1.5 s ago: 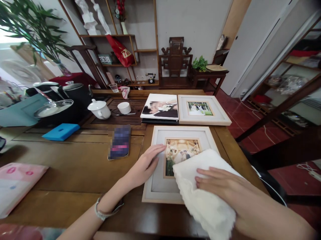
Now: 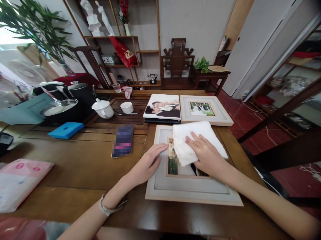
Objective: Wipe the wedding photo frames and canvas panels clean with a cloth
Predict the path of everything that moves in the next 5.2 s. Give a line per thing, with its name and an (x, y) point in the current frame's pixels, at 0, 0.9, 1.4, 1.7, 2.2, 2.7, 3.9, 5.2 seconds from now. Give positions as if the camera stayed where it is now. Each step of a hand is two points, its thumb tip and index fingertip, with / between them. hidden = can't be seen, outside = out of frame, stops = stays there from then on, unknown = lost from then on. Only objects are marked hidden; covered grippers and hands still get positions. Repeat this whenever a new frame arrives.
white folded cloth: (198, 142) (210, 125) (201, 134) (198, 189) (185, 189) (231, 162) (215, 139) (207, 179)
right hand: (197, 158)/(183, 143) (215, 132)/(211, 117) (200, 153)/(191, 138) (201, 214)/(184, 185) (187, 221)/(167, 187) (239, 178)/(215, 161) (219, 150)/(205, 146) (221, 191)/(193, 172)

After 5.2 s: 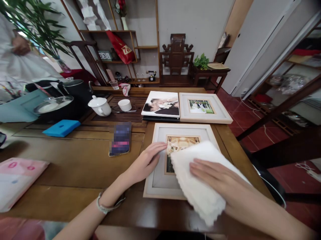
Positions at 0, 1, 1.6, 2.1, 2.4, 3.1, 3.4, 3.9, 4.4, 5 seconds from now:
white folded cloth: (206, 177) (203, 152) (198, 165) (180, 188) (216, 188) (210, 169) (198, 185) (204, 132) (203, 178) (198, 168)
right hand: (220, 189)/(191, 170) (214, 164)/(193, 148) (203, 183)/(186, 163) (185, 215)/(165, 189) (229, 211)/(196, 190) (209, 189)/(191, 165) (208, 202)/(183, 180) (204, 145)/(194, 130) (202, 199)/(186, 174) (197, 187)/(184, 167)

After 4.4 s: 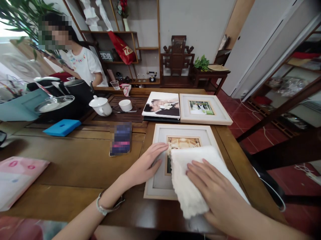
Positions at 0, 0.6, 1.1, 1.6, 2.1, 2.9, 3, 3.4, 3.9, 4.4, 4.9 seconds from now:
white folded cloth: (203, 179) (198, 168) (195, 150) (171, 132) (209, 133) (209, 147) (210, 138) (204, 181) (198, 143) (200, 162) (194, 195)
left hand: (160, 160)/(172, 147) (160, 159)/(171, 147) (161, 158)/(172, 147) (163, 159)/(173, 150) (162, 158)/(172, 146) (166, 154)/(172, 143) (165, 155)/(172, 142) (164, 154)/(173, 144) (163, 155)/(172, 144) (160, 153)/(172, 144) (160, 153)/(172, 144)
right hand: (202, 200)/(186, 174) (197, 187)/(184, 167) (212, 160)/(190, 150) (182, 145)/(163, 136) (216, 149)/(197, 138) (214, 163)/(198, 146) (213, 154)/(199, 139) (214, 201)/(188, 178) (198, 162)/(184, 147) (197, 182)/(183, 162) (193, 210)/(182, 206)

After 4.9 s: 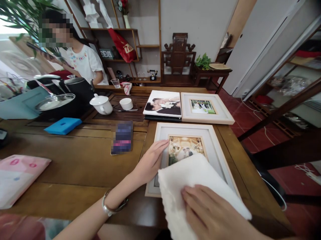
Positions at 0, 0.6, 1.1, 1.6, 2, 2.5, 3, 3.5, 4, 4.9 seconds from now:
white folded cloth: (197, 195) (210, 144) (189, 197) (181, 202) (208, 189) (189, 119) (189, 131) (221, 165) (209, 128) (202, 130)
right hand: (196, 210)/(185, 206) (221, 156)/(203, 143) (187, 214)/(177, 197) (162, 211)/(155, 195) (193, 193)/(182, 181) (194, 126)/(189, 122) (201, 143)/(180, 136) (221, 183)/(199, 158) (215, 144)/(205, 130) (210, 140)/(201, 127)

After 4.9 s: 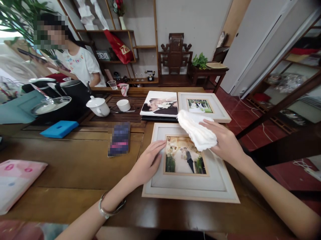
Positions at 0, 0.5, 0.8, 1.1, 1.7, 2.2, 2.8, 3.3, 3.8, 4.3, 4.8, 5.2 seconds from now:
white folded cloth: (198, 129) (194, 185) (196, 154) (196, 137) (195, 174) (210, 134) (203, 183) (207, 129) (204, 197) (206, 147) (178, 188) (211, 186)
right hand: (206, 139)/(196, 126) (203, 193)/(189, 180) (204, 166)/(192, 153) (197, 149)/(186, 135) (211, 190)/(181, 174) (219, 145)/(210, 132) (211, 200)/(188, 177) (205, 142)/(196, 128) (220, 216)/(188, 191) (199, 161)/(192, 144) (156, 202)/(157, 181) (210, 202)/(192, 185)

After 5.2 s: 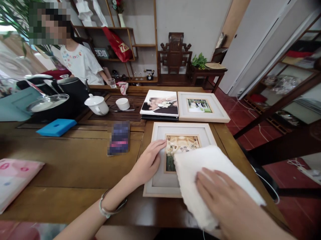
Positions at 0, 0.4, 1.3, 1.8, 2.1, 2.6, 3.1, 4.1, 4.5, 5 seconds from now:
white folded cloth: (212, 184) (215, 130) (210, 130) (196, 172) (207, 130) (193, 182) (183, 170) (219, 166) (213, 153) (201, 158)
right hand: (210, 200)/(193, 183) (223, 133)/(212, 128) (216, 141)/(201, 131) (201, 189)/(181, 169) (206, 143)/(195, 129) (195, 203)/(175, 177) (178, 181)/(172, 164) (218, 181)/(199, 163) (213, 160)/(200, 145) (199, 174)/(183, 155)

